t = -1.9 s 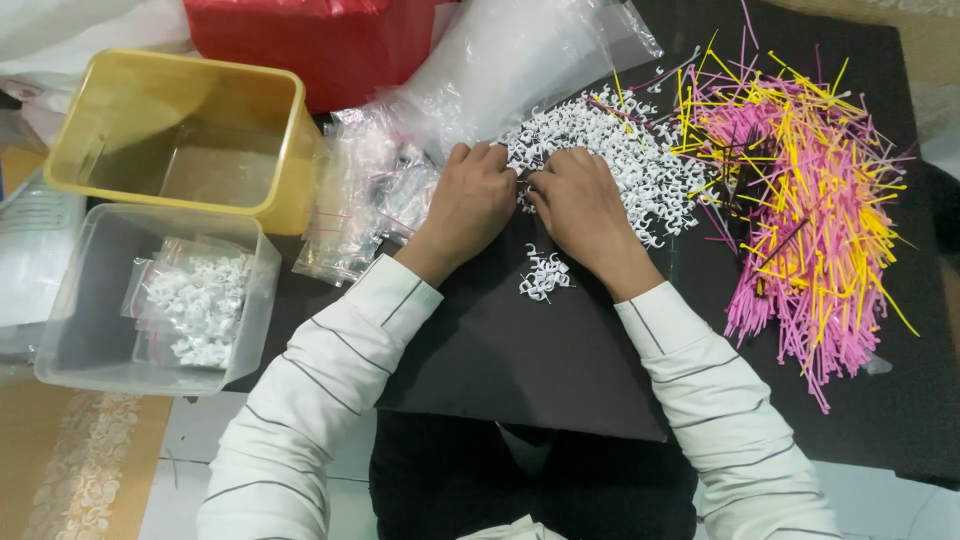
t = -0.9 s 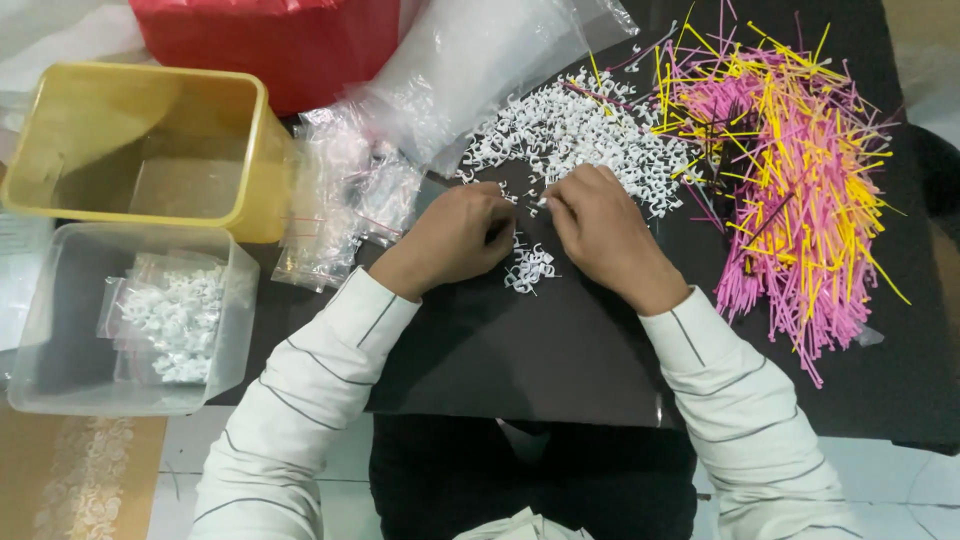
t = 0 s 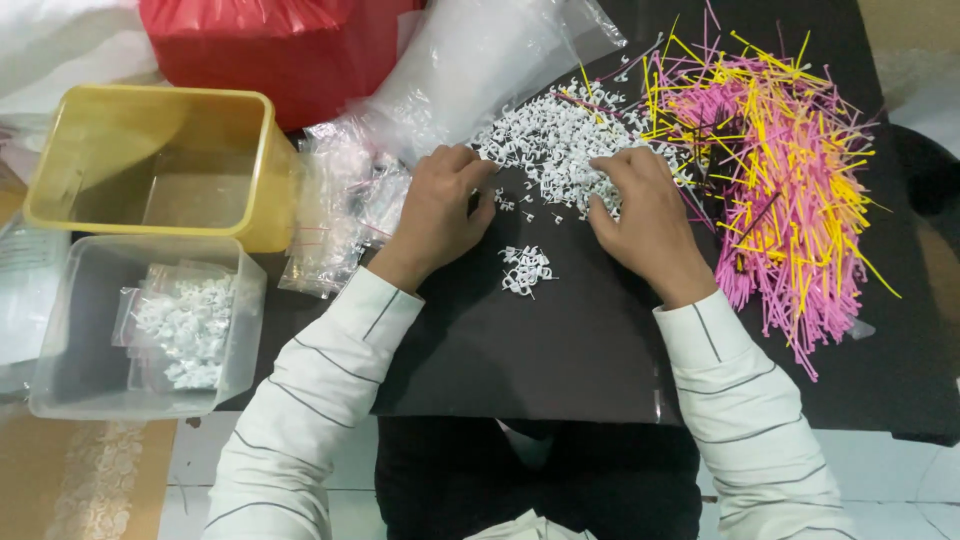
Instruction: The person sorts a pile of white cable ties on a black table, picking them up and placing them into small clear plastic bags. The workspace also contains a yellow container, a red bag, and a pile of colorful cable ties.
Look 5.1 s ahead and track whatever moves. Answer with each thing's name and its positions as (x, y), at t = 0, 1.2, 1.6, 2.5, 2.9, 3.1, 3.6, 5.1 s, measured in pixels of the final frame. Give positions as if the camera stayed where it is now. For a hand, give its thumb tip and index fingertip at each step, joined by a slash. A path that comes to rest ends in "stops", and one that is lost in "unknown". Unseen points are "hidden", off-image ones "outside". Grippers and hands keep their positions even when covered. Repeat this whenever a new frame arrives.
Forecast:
left hand: (484, 189)/(493, 173) (549, 183)/(558, 168) (554, 185)/(562, 166) (544, 247)/(546, 236) (535, 206)/(537, 199) (524, 193)/(529, 186) (542, 167)/(546, 160) (536, 214)/(539, 214)
right hand: (593, 198)/(592, 165) (593, 166)/(585, 151) (581, 179)/(573, 165) (602, 162)/(600, 151) (579, 187)/(577, 171) (588, 166)/(581, 161) (566, 178)/(560, 168) (596, 243)/(604, 250)

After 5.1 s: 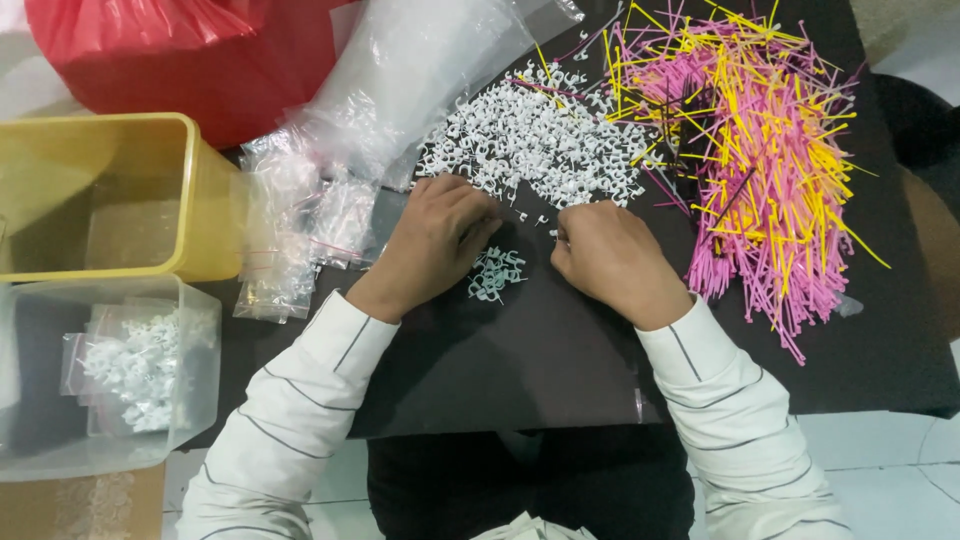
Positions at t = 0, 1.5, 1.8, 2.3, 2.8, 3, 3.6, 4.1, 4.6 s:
left hand: (494, 222)/(496, 222) (504, 253)/(496, 223) (499, 243)/(494, 224) (500, 245)/(494, 233) (495, 240)/(491, 225) (493, 241)/(489, 226) (454, 235)/(466, 212) (475, 306)/(472, 243) (478, 247)/(480, 223)
right hand: (563, 244)/(574, 250) (588, 196)/(584, 177) (547, 193)/(543, 167) (532, 190)/(522, 161) (538, 171)/(530, 160) (545, 169)/(539, 162) (510, 237)/(503, 230) (510, 296)/(493, 238) (574, 208)/(576, 187)

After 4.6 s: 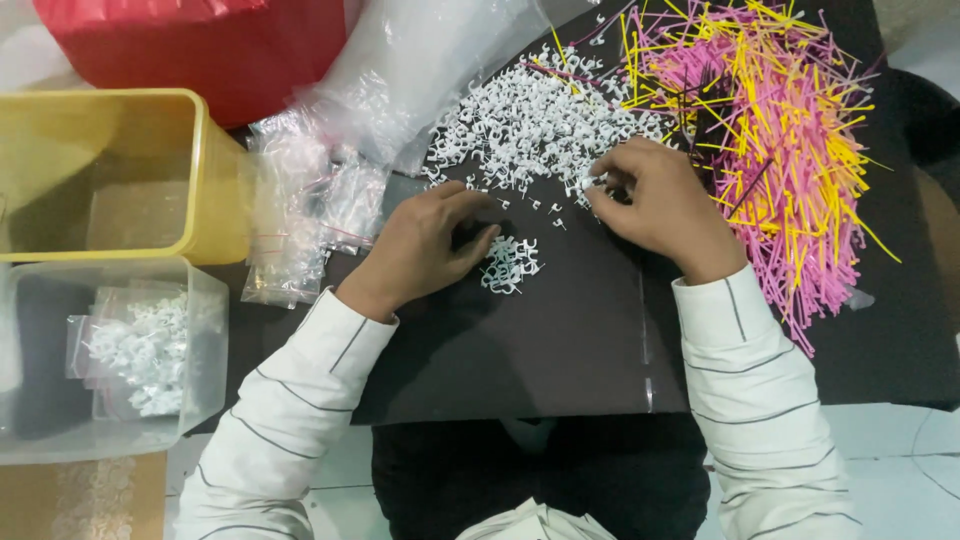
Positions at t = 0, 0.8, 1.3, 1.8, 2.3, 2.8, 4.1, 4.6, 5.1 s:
left hand: (493, 232)/(495, 208) (500, 242)/(504, 221) (497, 241)/(501, 220) (500, 233)/(502, 202) (501, 218)/(512, 207) (470, 176)/(476, 153) (446, 198)/(454, 183) (457, 204)/(448, 197) (501, 290)/(488, 238)
right hand: (590, 194)/(592, 173) (583, 187)/(578, 167) (582, 170)/(572, 152) (567, 181)/(554, 168) (526, 220)/(511, 212) (552, 171)/(542, 150) (552, 168)/(545, 155) (544, 184)/(537, 162) (518, 304)/(511, 221)

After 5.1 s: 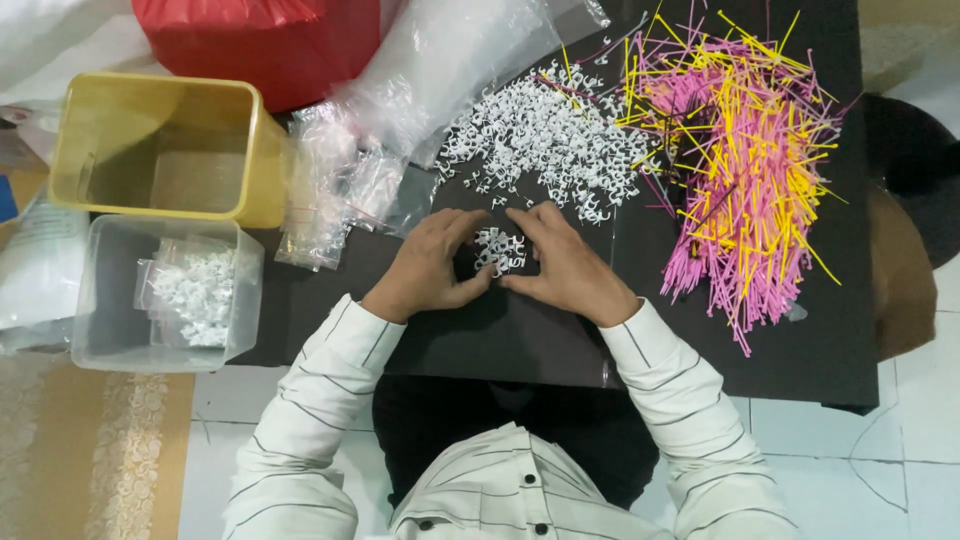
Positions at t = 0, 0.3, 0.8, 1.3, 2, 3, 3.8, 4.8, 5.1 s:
small clear zip bag: (414, 199) (414, 199) (414, 199) (414, 199) (414, 199) (413, 197) (417, 212) (461, 224) (467, 208)
left hand: (493, 269)/(488, 225) (492, 272)/(489, 230) (482, 285)/(469, 235) (486, 281)/(468, 232) (468, 280)/(468, 232) (431, 238)/(413, 217) (413, 225)/(416, 228) (487, 263)/(479, 192) (490, 238)/(483, 182)
right hand: (507, 283)/(510, 213) (508, 275)/(503, 234) (605, 221)/(606, 194) (609, 239)/(614, 230) (520, 275)/(514, 230) (506, 266)/(499, 229) (512, 237)/(511, 216) (474, 212)/(481, 222) (484, 199)/(485, 207)

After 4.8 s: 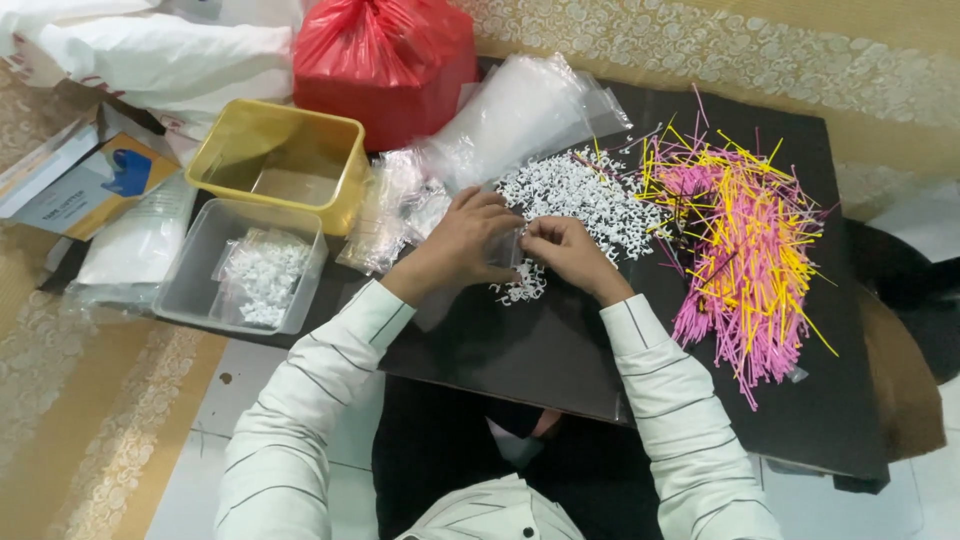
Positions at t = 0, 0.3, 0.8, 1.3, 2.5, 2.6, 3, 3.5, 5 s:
small clear zip bag: (504, 249) (509, 244) (508, 244) (494, 229) (502, 245) stops
left hand: (522, 284)/(523, 225) (525, 269)/(525, 220) (522, 260)/(517, 225) (506, 236)/(500, 207) (507, 259)/(511, 225) (508, 261)/(512, 225) (510, 262)/(512, 227) stops
right hand: (516, 240)/(521, 249) (524, 234)/(524, 241) (526, 235)/(525, 232) (478, 288)/(507, 258) (525, 283)/(518, 269) (521, 282)/(515, 270) (522, 277)/(517, 270) (533, 271)/(527, 260) (510, 291)/(520, 253)

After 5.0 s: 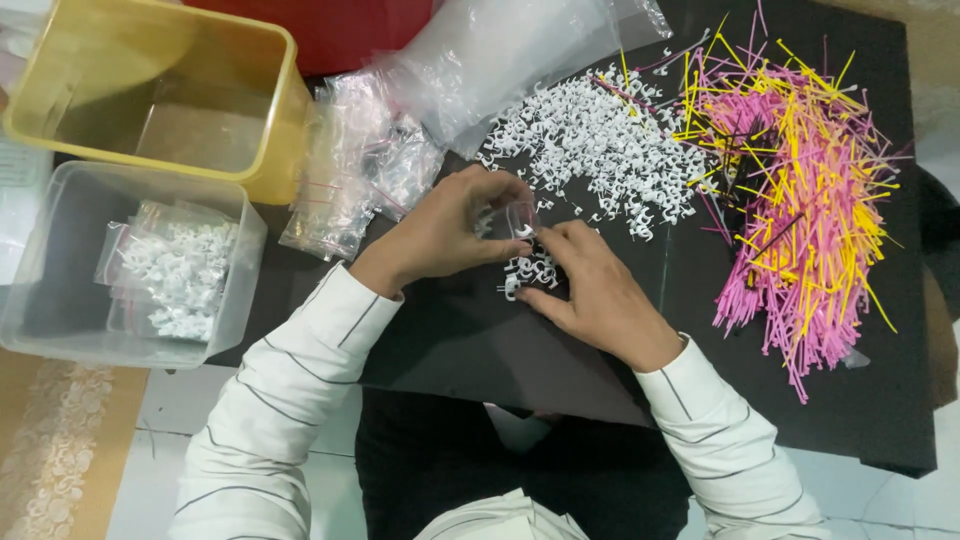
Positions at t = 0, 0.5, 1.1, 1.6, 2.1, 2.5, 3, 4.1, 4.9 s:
small bunch of white plastic clips: (530, 273) (506, 276) (522, 284) (522, 284) (487, 274) (514, 272) (526, 277) (533, 283) hidden
small clear zip bag: (507, 219) (503, 219) (513, 233) (507, 232) (493, 203) (504, 215) (506, 221) stops
left hand: (531, 254)/(530, 204) (525, 259)/(525, 206) (532, 267)/(530, 218) (531, 262)/(529, 211) (513, 230)/(502, 180) (523, 245)/(516, 198) (524, 251)/(520, 204) stops
right hand: (521, 292)/(532, 237) (527, 276)/(520, 260) (551, 249)/(550, 239) (529, 230)/(521, 214) (454, 309)/(463, 270) (510, 297)/(519, 291) (532, 270)/(522, 269) (565, 287)/(570, 244) (526, 281)/(526, 285)

